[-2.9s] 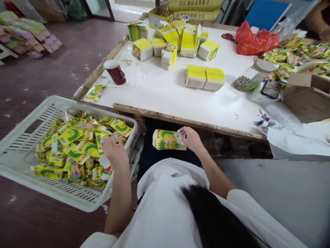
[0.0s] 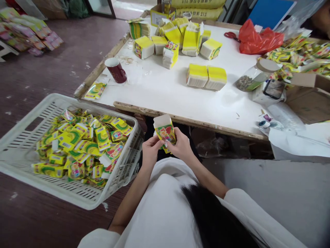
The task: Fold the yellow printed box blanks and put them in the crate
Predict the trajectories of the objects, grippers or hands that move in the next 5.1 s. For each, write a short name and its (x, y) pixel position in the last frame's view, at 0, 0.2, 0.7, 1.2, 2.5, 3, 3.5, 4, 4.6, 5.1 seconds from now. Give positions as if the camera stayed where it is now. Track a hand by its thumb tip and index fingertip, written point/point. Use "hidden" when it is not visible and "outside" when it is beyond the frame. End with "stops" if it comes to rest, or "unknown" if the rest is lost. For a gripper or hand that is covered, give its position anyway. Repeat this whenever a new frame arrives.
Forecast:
yellow printed box blank: (166, 133) (166, 134) (167, 133) (163, 134) (168, 141) (167, 138) (161, 135) (163, 137) (165, 139) (161, 139)
left hand: (165, 140)/(163, 134) (165, 141)/(163, 134) (166, 141)/(165, 136) (161, 137)/(160, 135) (170, 152)/(164, 132) (165, 142)/(161, 133) (162, 142)/(152, 131) (168, 145)/(158, 134) (167, 149)/(161, 133) (163, 146)/(158, 133)
right hand: (166, 141)/(169, 136) (167, 141)/(169, 136) (167, 141)/(170, 135) (164, 139)/(164, 138) (167, 134)/(162, 130) (167, 135)/(171, 137) (168, 141)/(169, 139) (169, 136)/(165, 143) (164, 142)/(157, 135) (165, 141)/(160, 129)

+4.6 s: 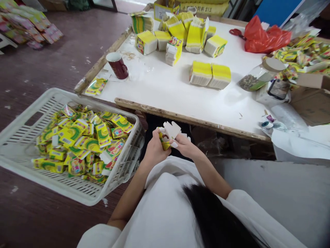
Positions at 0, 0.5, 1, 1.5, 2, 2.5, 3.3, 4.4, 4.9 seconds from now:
yellow printed box blank: (167, 137) (163, 137) (163, 137) (123, 125) (97, 128) stops
yellow printed box blank: hidden hidden hidden (168, 134) (169, 135) (157, 137) (162, 135) (162, 133) (163, 136)
left hand: (168, 147)/(162, 131) (164, 144)/(159, 131) (166, 144)/(160, 131) (138, 134)/(112, 126) (164, 140)/(161, 129) (150, 135)/(156, 123) (148, 140)/(146, 122) (171, 141)/(155, 125) (170, 146)/(162, 130)
right hand: (166, 141)/(159, 133) (166, 140)/(162, 127) (169, 143)/(162, 138) (175, 134)/(173, 127) (176, 141)/(177, 138) (167, 144)/(171, 141) (176, 132)/(170, 136) (175, 132)/(164, 131) (165, 141)/(158, 127)

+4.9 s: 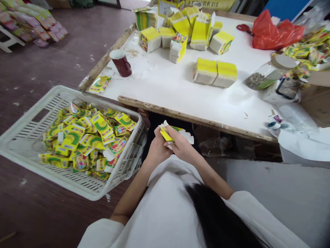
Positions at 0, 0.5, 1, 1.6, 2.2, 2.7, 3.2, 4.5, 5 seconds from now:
yellow printed box blank: (166, 134) (164, 136) (166, 136) (171, 134) (173, 133) (77, 130) (64, 140) stops
yellow printed box blank: hidden hidden hidden hidden hidden (170, 133) (170, 133) (156, 130) (162, 131)
left hand: (173, 145)/(165, 128) (167, 144)/(161, 130) (169, 144)/(162, 130) (169, 140)/(164, 129) (177, 142)/(168, 130) (122, 130)/(133, 127) (152, 130)/(149, 129) (143, 134)/(143, 122) (165, 141)/(156, 127)
right hand: (167, 140)/(161, 126) (174, 139)/(167, 135) (175, 139)/(170, 134) (175, 135)/(174, 119) (177, 131)/(177, 118) (179, 136)/(180, 132) (178, 141)/(179, 136) (174, 133)/(170, 135) (169, 128)/(171, 125)

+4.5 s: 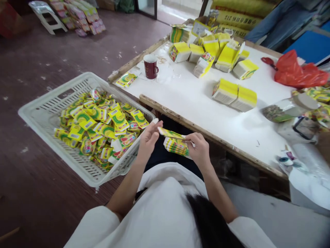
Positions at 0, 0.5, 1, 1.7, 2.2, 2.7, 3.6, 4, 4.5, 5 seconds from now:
yellow printed box blank: (171, 134) (176, 136) (175, 134) (169, 133) (178, 142) (174, 139) (104, 117) stops
yellow printed box blank: hidden hidden hidden hidden hidden hidden (179, 140) (179, 141) (165, 136) (168, 136)
left hand: (161, 134)/(160, 123) (176, 146)/(171, 130) (177, 141)/(171, 129) (173, 142)/(162, 126) (175, 151)/(175, 138) (172, 149)/(171, 134) (140, 123)/(144, 124) (159, 130)/(155, 128) (170, 135)/(172, 127) (171, 133)/(169, 133)
right hand: (186, 141)/(182, 142) (184, 135)/(185, 133) (181, 135)/(181, 141) (177, 143)/(177, 143) (174, 139)/(169, 131) (177, 143)/(175, 130) (187, 146)/(188, 143) (185, 148)/(188, 144) (171, 150)/(178, 143) (171, 147)/(175, 142)

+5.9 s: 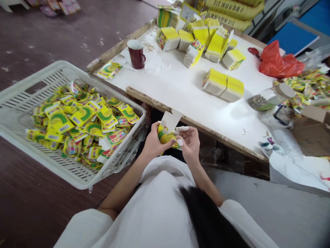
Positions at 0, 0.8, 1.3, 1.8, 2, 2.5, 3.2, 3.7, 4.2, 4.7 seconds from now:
yellow printed box blank: (168, 130) (175, 137) (171, 134) (167, 134) (166, 135) (168, 135) (167, 134) (123, 109) (95, 94) (95, 94)
yellow printed box blank: hidden hidden hidden hidden hidden hidden hidden (172, 134) (171, 134) (161, 133)
left hand: (175, 142)/(163, 124) (174, 148)/(172, 134) (166, 142)/(165, 126) (167, 141)/(166, 126) (167, 143)/(165, 125) (169, 144)/(167, 127) (168, 141)/(166, 125) (137, 120)/(112, 111) (155, 126)/(141, 116) (158, 126)/(169, 122)
right hand: (178, 134)/(182, 130) (173, 131)/(166, 125) (175, 135)/(170, 123) (173, 139)/(166, 133) (175, 139)/(168, 137) (173, 141)/(168, 138) (173, 138)/(171, 122) (182, 131)/(180, 127) (177, 143)/(180, 139) (163, 147)/(170, 142)

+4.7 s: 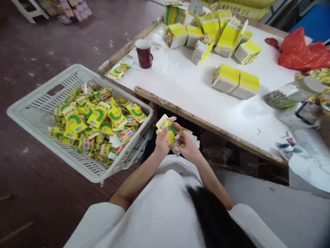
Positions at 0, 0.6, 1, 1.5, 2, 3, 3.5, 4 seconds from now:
yellow printed box blank: (168, 132) (173, 127) (179, 128) (181, 128) (177, 127) (175, 134) (175, 135) (180, 134)
left hand: (165, 124)/(176, 120) (164, 126)/(165, 120) (181, 140)/(174, 122) (181, 138)/(172, 119) (183, 138)/(170, 117) (176, 143)/(174, 129) (176, 142)/(174, 128) (180, 143)/(177, 127)
right hand: (170, 145)/(177, 141) (187, 133)/(183, 132) (185, 133)/(178, 134) (194, 127)/(194, 126) (185, 132)/(175, 125) (179, 138)/(173, 129) (178, 142)/(174, 130) (181, 137)/(181, 122)

